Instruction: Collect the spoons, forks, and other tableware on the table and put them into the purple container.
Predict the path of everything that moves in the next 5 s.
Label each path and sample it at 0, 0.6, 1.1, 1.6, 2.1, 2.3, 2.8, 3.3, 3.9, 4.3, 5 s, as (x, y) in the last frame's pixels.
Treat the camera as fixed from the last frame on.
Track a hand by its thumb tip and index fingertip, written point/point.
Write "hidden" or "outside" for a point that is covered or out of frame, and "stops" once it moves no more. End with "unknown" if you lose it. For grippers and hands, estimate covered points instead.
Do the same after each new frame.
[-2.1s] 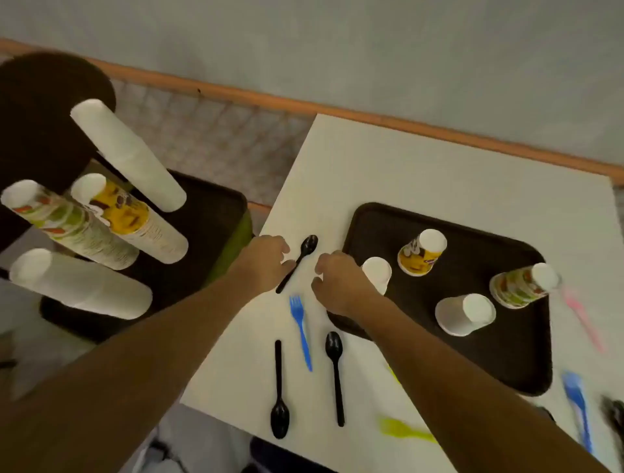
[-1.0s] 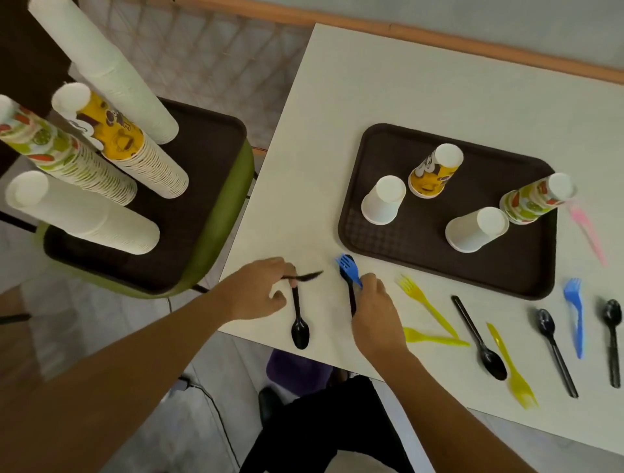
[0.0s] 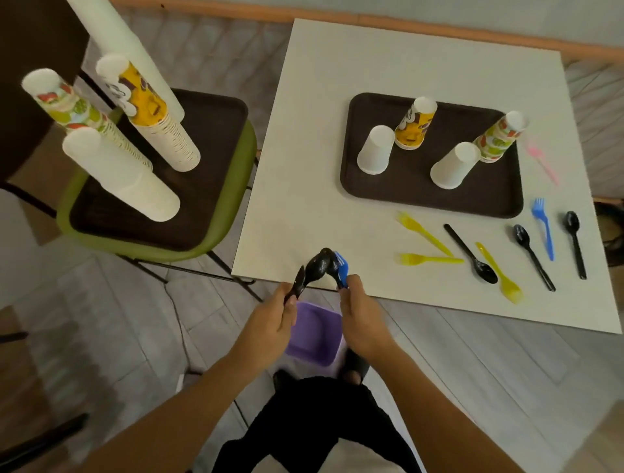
black plastic spoon: (296, 286) (299, 342) hidden hidden hidden hidden hidden hidden hidden hidden hidden
black plastic spoon: (310, 274) (305, 335) hidden hidden hidden hidden hidden hidden hidden hidden hidden
black plastic spoon: (331, 267) (329, 346) hidden hidden hidden hidden hidden hidden hidden hidden hidden
blue plastic fork: (341, 270) (334, 343) hidden hidden hidden hidden hidden hidden hidden hidden hidden
yellow plastic fork: (429, 259) (429, 259) (429, 259) (429, 259) (429, 259) (429, 259) (397, 228) (393, 224) (483, 237) (496, 238) (482, 264)
yellow plastic fork: (424, 233) (424, 233) (424, 233) (424, 233) (424, 233) (424, 233) (424, 233) (412, 222) (494, 232) (514, 245) (494, 266)
black plastic spoon: (471, 255) (471, 255) (471, 255) (471, 255) (471, 255) (464, 242) (458, 264) (487, 224) (566, 236) (543, 232) (529, 228)
black plastic spoon: (533, 256) (533, 256) (533, 256) (533, 256) (533, 256) (533, 256) (533, 256) (533, 256) (533, 256) (530, 247) (533, 241)
left hand: (296, 298)/(301, 299) (304, 350)/(309, 361) (310, 335)/(305, 332) (345, 305)/(351, 302) (441, 269)/(442, 246) (441, 269)/(436, 255) (407, 247)/(411, 240) (425, 231)/(406, 238) (494, 256)/(489, 241) (512, 251)/(504, 225) (490, 262)/(478, 255)
right hand: (342, 292)/(339, 294) (339, 363)/(332, 360) (336, 329)/(340, 323) (362, 313)/(353, 309) (489, 250)/(473, 242) (480, 251)/(459, 239) (472, 243)/(459, 239) (505, 233)/(505, 230) (568, 258)/(565, 253) (536, 259)/(547, 250) (539, 249)/(540, 254)

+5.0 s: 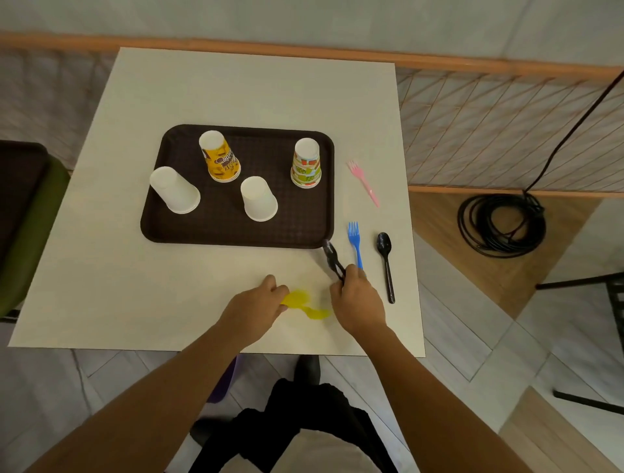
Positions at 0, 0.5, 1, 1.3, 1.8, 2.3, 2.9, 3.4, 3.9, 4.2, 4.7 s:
yellow plastic fork: (293, 298) (286, 274) (228, 282) (160, 329) (132, 405) (166, 387) hidden hidden hidden hidden hidden
yellow plastic fork: (297, 301) (288, 270) (225, 280) (151, 330) (110, 417) (166, 390) hidden hidden hidden hidden hidden
yellow plastic fork: (312, 312) (296, 258) (226, 271) (155, 317) (112, 421) (169, 415) hidden hidden hidden hidden hidden
black plastic spoon: (332, 257) (359, 237) (323, 269) (197, 331) (174, 395) (199, 375) hidden hidden hidden hidden hidden
black plastic spoon: (337, 270) (356, 237) (321, 268) (196, 329) (175, 397) (199, 375) hidden hidden hidden hidden hidden
blue plastic fork: (356, 244) (356, 250) (318, 269) (189, 332) (166, 403) (194, 380) hidden hidden hidden hidden hidden
black plastic spoon: (387, 265) (387, 265) (387, 265) (387, 265) (387, 265) (387, 265) (387, 265) (387, 265) (387, 265) (386, 260) (360, 211)
left hand: (287, 300)/(283, 291) (291, 279)/(286, 295) (228, 296)/(236, 314) (149, 356)/(159, 363) (110, 435)/(119, 437) (174, 386)/(175, 397) (144, 394)/(145, 384) (118, 369)/(125, 352) (286, 294)/(286, 276) (349, 267)/(343, 253) (358, 216)/(359, 218)
right hand: (340, 279)/(343, 283) (351, 258)/(366, 256) (319, 288)/(314, 296) (195, 351)/(195, 362) (174, 418)/(176, 423) (198, 392)/(205, 389) (184, 402)/(196, 381) (154, 372)/(154, 361) (355, 290)/(355, 280) (381, 277)/(393, 275) (361, 228)/(366, 228)

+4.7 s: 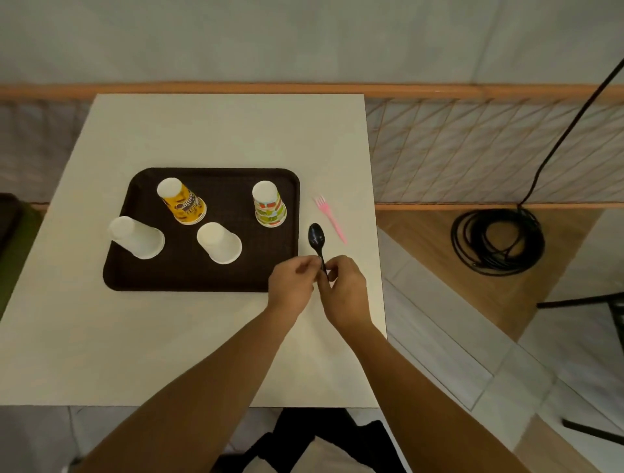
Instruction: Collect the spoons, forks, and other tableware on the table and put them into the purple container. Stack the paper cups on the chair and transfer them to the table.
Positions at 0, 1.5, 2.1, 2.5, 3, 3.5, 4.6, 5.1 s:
black plastic spoon: (321, 253) (203, 307) (49, 431) outside (118, 445) hidden hidden hidden
pink plastic fork: (331, 217) (265, 284) (107, 433) (142, 455) (155, 427) hidden hidden hidden
left hand: (316, 260)/(319, 260) (201, 307)/(207, 301) (35, 450)/(54, 444) outside (127, 439)/(128, 452) (73, 465)/(68, 457) outside outside
right hand: (320, 270)/(325, 271) (259, 301)/(261, 307) (101, 457)/(105, 464) outside/(144, 471) (159, 432)/(162, 438) (116, 448)/(119, 454) outside outside

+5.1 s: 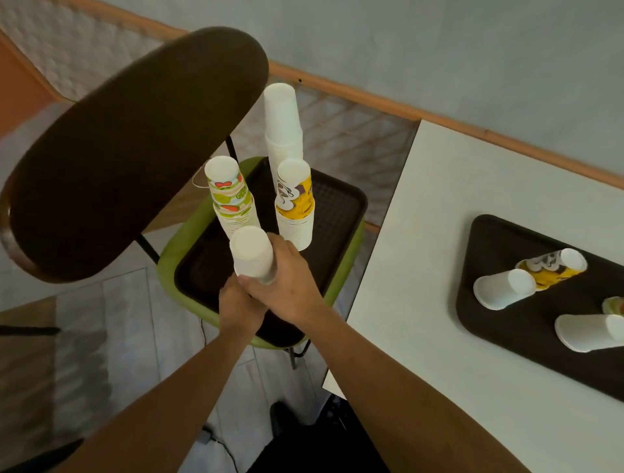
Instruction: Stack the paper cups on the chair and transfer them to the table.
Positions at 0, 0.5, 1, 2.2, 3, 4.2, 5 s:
stack of white paper cups: (253, 258) (285, 261) (447, 194) (514, 144) stops
stack of yellow cartoon paper cups: (294, 204) (294, 204) (294, 204) (294, 204) (288, 206) (493, 129) (542, 167)
left hand: (268, 283)/(249, 269) (310, 317)/(278, 285) (472, 252)/(442, 217) (484, 192)/(455, 167) (307, 262)/(282, 252) (506, 183)/(477, 152) (537, 201)/(520, 186)
right hand: (240, 280)/(261, 236) (271, 279)/(298, 229) (487, 181)/(518, 145) (544, 124)/(578, 105) (294, 217)/(312, 173) (539, 121)/(563, 90) (565, 165)/(589, 146)

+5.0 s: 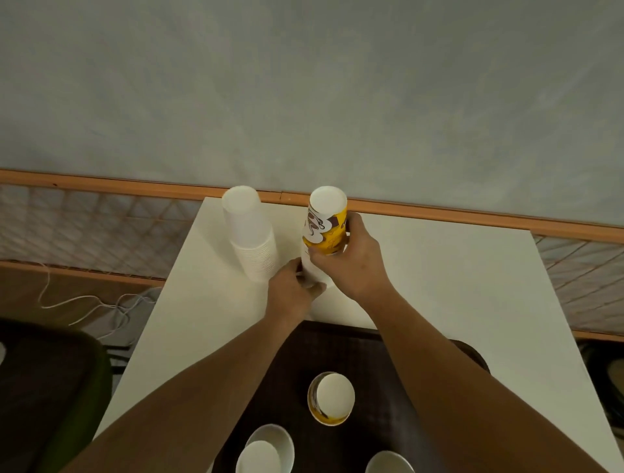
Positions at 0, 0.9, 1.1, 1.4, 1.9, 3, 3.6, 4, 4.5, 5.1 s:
stack of green fruit-print paper cups: outside outside outside outside outside outside (422, 244) (414, 245) stops
left hand: (328, 281)/(311, 261) (73, 444)/(53, 434) outside outside outside outside (422, 317)/(388, 265) (419, 294)/(391, 259) (419, 294)/(385, 257) (283, 354)/(270, 338)
right hand: (308, 248)/(331, 216) outside outside outside outside outside (416, 265)/(452, 217) (410, 257)/(432, 226) (406, 252)/(437, 218) (296, 269)/(310, 275)

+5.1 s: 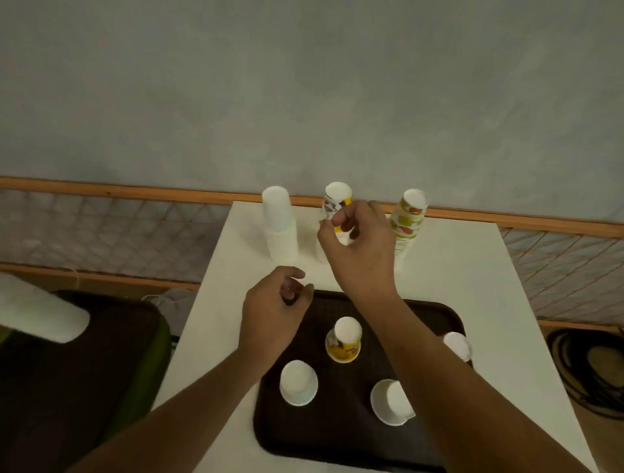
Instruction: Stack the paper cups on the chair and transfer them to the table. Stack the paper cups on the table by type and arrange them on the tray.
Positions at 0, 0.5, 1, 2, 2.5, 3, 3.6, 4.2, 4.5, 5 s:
stack of large white paper cups: (39, 310) (39, 310) (19, 289) (13, 321) (165, 302) (443, 230) (484, 226) (473, 232) (487, 228) (487, 228)
left hand: (314, 289)/(306, 277) (66, 369)/(40, 371) (57, 339)/(22, 317) (66, 393)/(25, 362) (217, 409)/(176, 347) (437, 319)/(395, 263) (481, 278)/(456, 250) (458, 279)/(436, 258) (430, 289)/(417, 297) (407, 267)/(376, 245)
right hand: (326, 223)/(335, 226) (22, 320)/(55, 280) outside outside (51, 372)/(156, 279) (447, 239)/(472, 208) (477, 237)/(500, 208) (466, 241)/(497, 213) (502, 233)/(530, 219) (401, 230)/(427, 202)

